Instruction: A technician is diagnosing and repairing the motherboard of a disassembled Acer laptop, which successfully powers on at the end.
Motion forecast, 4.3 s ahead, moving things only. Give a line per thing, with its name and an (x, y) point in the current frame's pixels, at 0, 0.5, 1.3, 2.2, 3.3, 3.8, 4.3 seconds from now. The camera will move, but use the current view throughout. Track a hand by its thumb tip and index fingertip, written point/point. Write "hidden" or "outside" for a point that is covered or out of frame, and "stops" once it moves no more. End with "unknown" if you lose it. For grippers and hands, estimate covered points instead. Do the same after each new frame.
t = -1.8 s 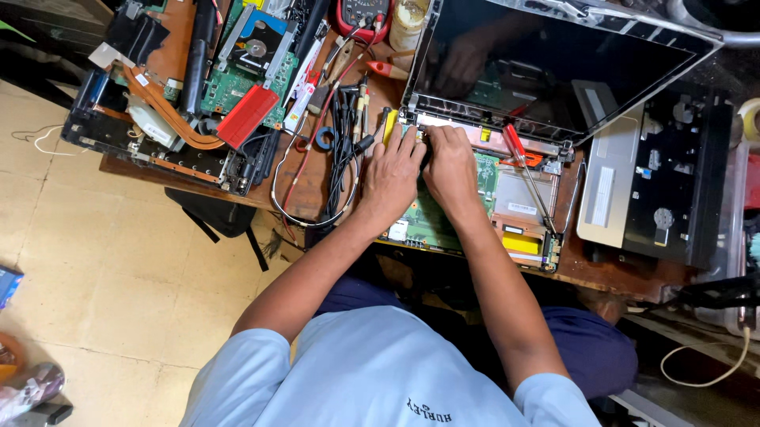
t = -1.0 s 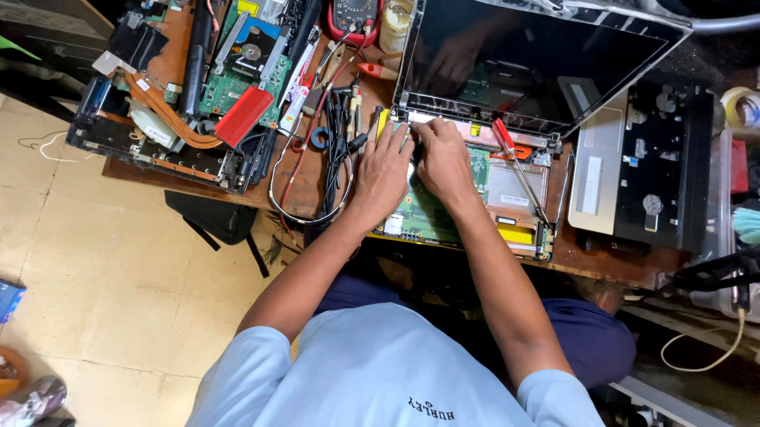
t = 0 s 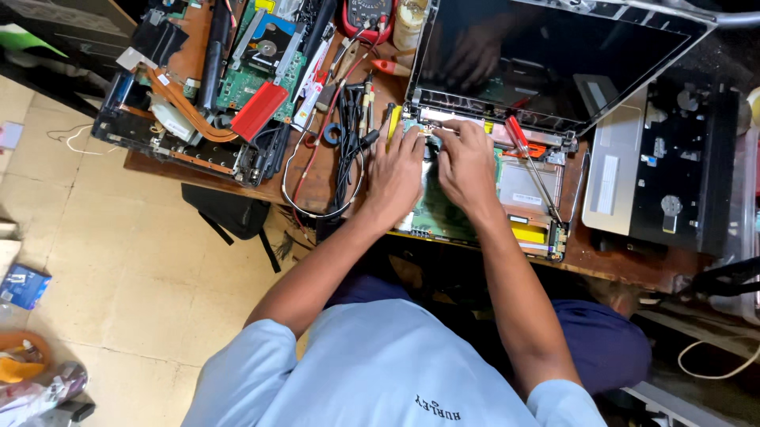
left hand: (409, 168)/(424, 141) (539, 154)/(524, 174) (418, 139)/(423, 135) (391, 119)/(389, 111) (393, 118)/(394, 117) (393, 117)/(393, 114) (391, 115)/(388, 114)
right hand: (447, 150)/(434, 135) (459, 154)/(450, 148) (435, 147)/(432, 143) (464, 164)/(460, 156) (504, 159)/(493, 156) (523, 159)/(506, 151) (524, 158)/(507, 151)

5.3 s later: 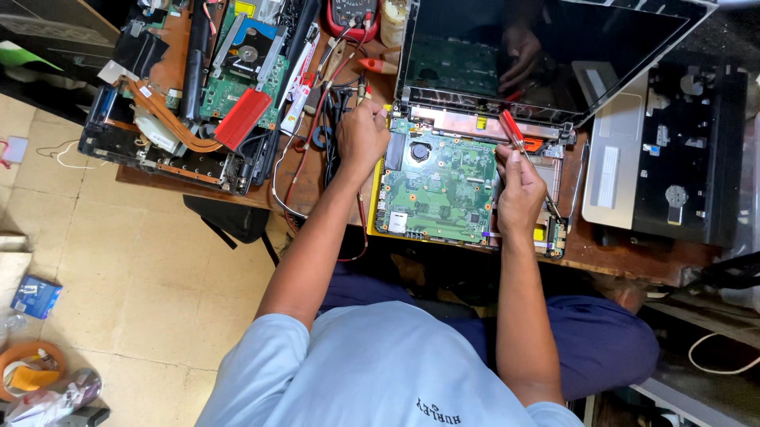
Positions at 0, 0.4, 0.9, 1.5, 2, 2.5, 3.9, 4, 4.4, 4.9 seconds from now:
left hand: (383, 113)/(382, 116) (385, 114)/(384, 116) (395, 123)/(390, 111) (396, 124)/(389, 113) (397, 123)/(389, 113) (390, 116)/(390, 108) stops

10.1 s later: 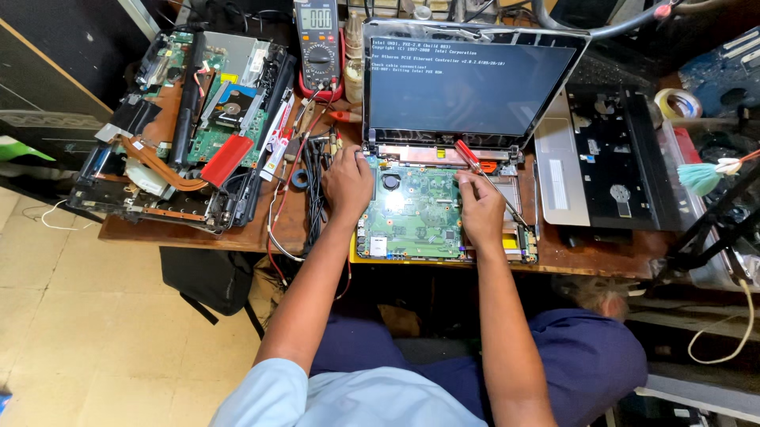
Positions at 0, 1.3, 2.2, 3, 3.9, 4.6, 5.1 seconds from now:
right hand: (462, 179)/(454, 176) (514, 189)/(469, 211) (511, 184)/(471, 212) (450, 180)/(453, 191) stops

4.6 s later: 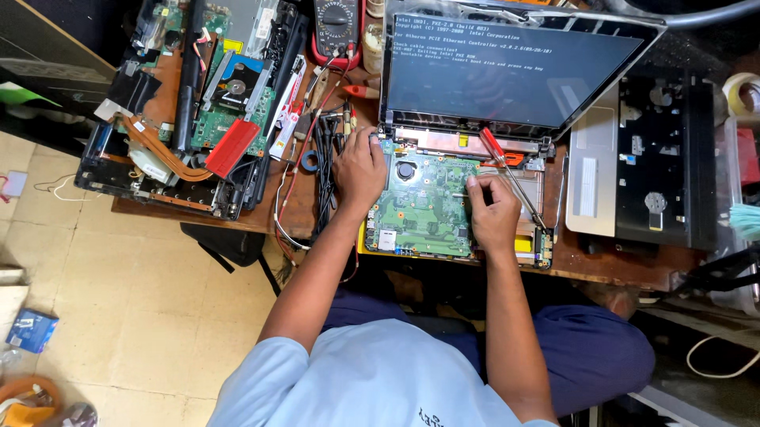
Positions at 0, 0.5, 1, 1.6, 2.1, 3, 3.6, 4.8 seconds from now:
right hand: (471, 178)/(471, 191) (471, 177)/(470, 189) (472, 178)/(471, 191) (407, 164)/(395, 152) stops

